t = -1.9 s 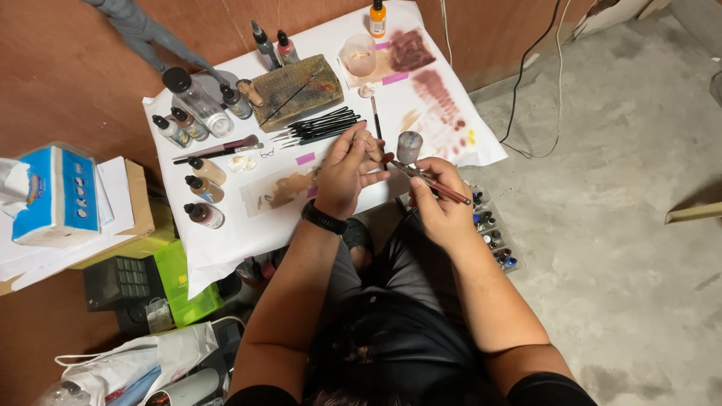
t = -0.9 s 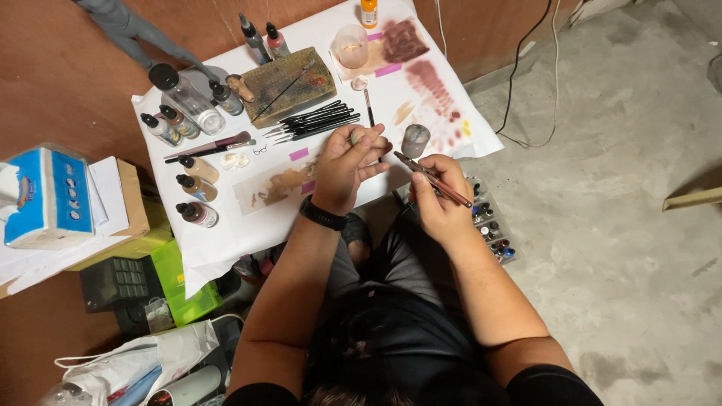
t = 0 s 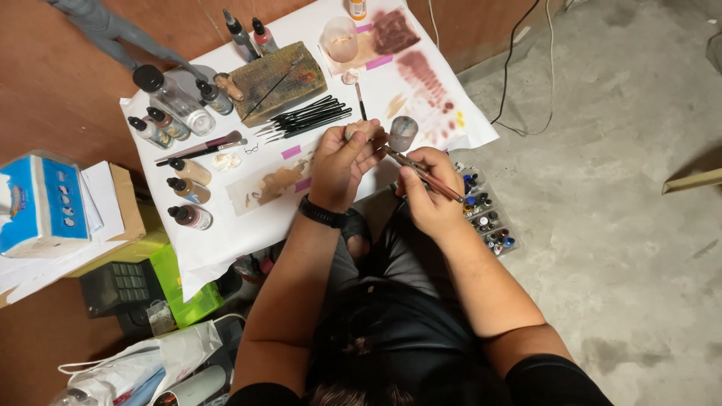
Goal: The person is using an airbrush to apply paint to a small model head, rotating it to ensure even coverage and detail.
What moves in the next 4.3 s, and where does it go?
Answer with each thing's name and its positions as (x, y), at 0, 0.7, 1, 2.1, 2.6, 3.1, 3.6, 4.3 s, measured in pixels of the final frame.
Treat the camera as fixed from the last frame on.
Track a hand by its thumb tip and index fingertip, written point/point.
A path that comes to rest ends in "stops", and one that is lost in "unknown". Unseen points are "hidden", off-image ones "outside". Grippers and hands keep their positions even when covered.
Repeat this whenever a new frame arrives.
airbrush with red handle and paint cup: (420, 170) (430, 170) (437, 171) (421, 166) (424, 171) (428, 173) (430, 170) (433, 169)
left hand: (361, 128)/(353, 132) (365, 130)/(357, 131) (367, 134)/(360, 128) (360, 129)/(362, 118) (384, 154)/(367, 115) (385, 153)/(371, 118) (385, 155)/(372, 118) (378, 157)/(373, 118)
right hand: (403, 168)/(409, 158) (418, 167)/(426, 157) (427, 171)/(434, 158) (410, 165)/(414, 152) (414, 169)/(420, 159) (419, 169)/(424, 158) (420, 167)/(429, 153) (421, 166)/(432, 148)

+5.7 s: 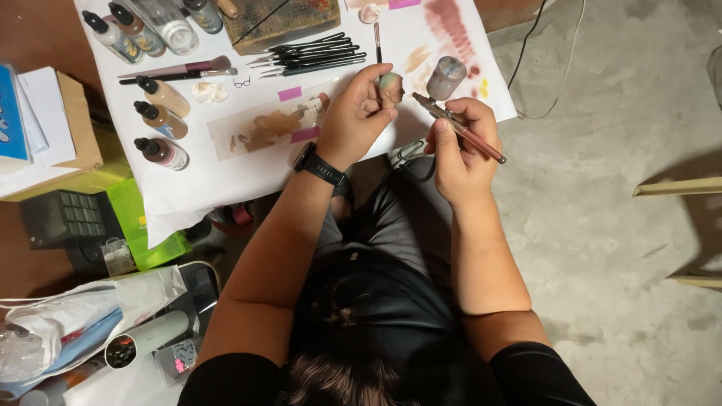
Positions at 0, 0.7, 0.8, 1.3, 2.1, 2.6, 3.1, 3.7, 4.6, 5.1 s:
right hand: (442, 121)/(450, 110) (444, 116)/(453, 107) (444, 118)/(452, 109) (433, 126)/(441, 117) (445, 114)/(455, 106) (454, 113)/(462, 101) (434, 113)/(441, 104) stops

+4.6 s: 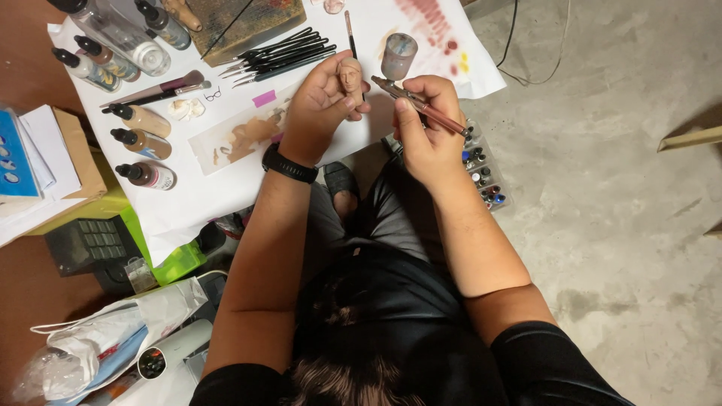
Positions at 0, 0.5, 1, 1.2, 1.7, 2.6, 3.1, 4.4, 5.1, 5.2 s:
airbrush with red handle and paint cup: (414, 103) (414, 104) (419, 112) (407, 114) (402, 114) (424, 108) (423, 115) (415, 107) stops
right hand: (402, 102)/(408, 91) (402, 101)/(408, 91) (409, 111)/(416, 98) (396, 114)/(403, 99) (391, 114)/(400, 103) (413, 108)/(422, 95) (413, 115)/(422, 100) (402, 106)/(409, 93) (401, 108)/(409, 90) (399, 109)/(409, 99)

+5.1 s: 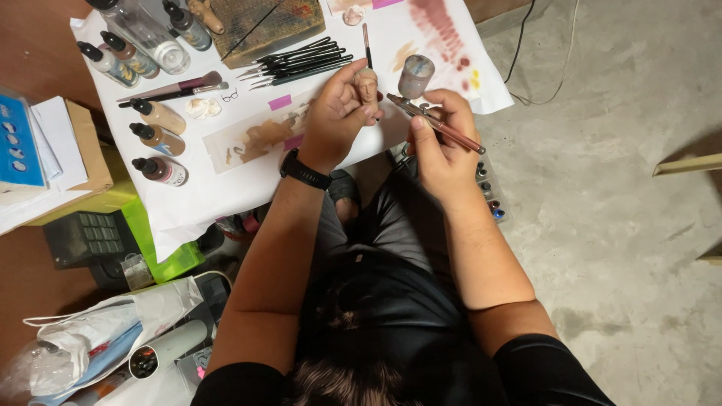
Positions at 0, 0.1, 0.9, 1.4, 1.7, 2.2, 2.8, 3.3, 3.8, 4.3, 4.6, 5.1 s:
right hand: (418, 118)/(427, 101) (417, 118)/(426, 109) (418, 120)/(427, 111) (420, 121)/(429, 106) (414, 123)/(422, 113) (422, 129)/(430, 114) (414, 132)/(422, 119) (427, 118)/(436, 107) (422, 118)/(427, 105) (419, 119)/(427, 110) (420, 118)/(429, 103) (416, 123)/(425, 105)

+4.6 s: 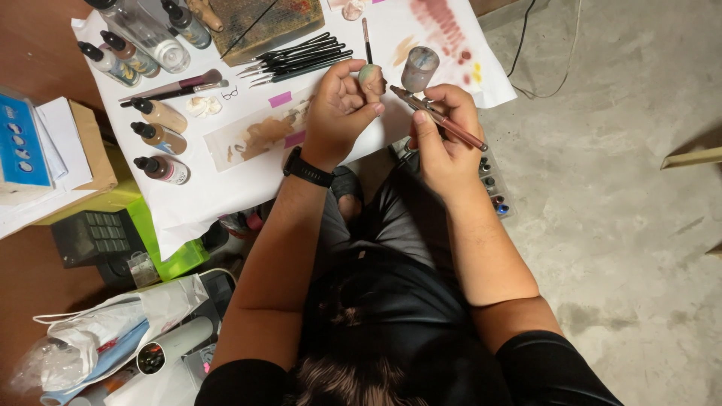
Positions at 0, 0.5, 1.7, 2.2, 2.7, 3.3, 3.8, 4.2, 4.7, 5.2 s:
airbrush with red handle and paint cup: (432, 114) (430, 120) (487, 168) (499, 169) (494, 165) (487, 159) (478, 164) (478, 165) (482, 159) (479, 158)
small model head with greenish top: (371, 81) (371, 81) (403, 82) stops
left hand: (378, 105)/(365, 67) (379, 104)/(364, 68) (415, 115)/(385, 60) (414, 110)/(397, 53) (408, 113)/(407, 44) (404, 113)/(408, 51) (404, 107)/(403, 46) (403, 104)/(401, 44) (395, 104)/(395, 41) (401, 103)/(403, 51)
right hand: (419, 113)/(429, 98) (416, 119)/(425, 100) (471, 166)/(489, 148) (482, 168)/(508, 147) (475, 163)/(498, 147) (473, 155)/(491, 140) (464, 166)/(486, 150) (461, 158)/(478, 147) (468, 152)/(489, 133) (461, 150)/(481, 140)

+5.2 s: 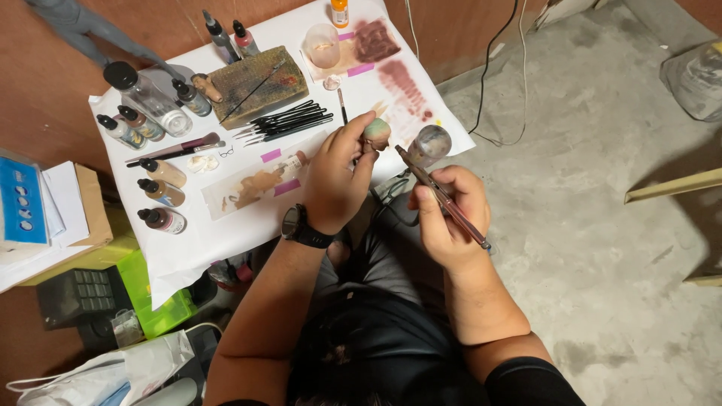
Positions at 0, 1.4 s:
airbrush with red handle and paint cup: (438, 193) (428, 221)
small model head with greenish top: (377, 134) (354, 145)
left hand: (373, 153)/(371, 113) (364, 165)/(350, 122)
right hand: (422, 187)/(437, 178) (411, 213)/(409, 212)

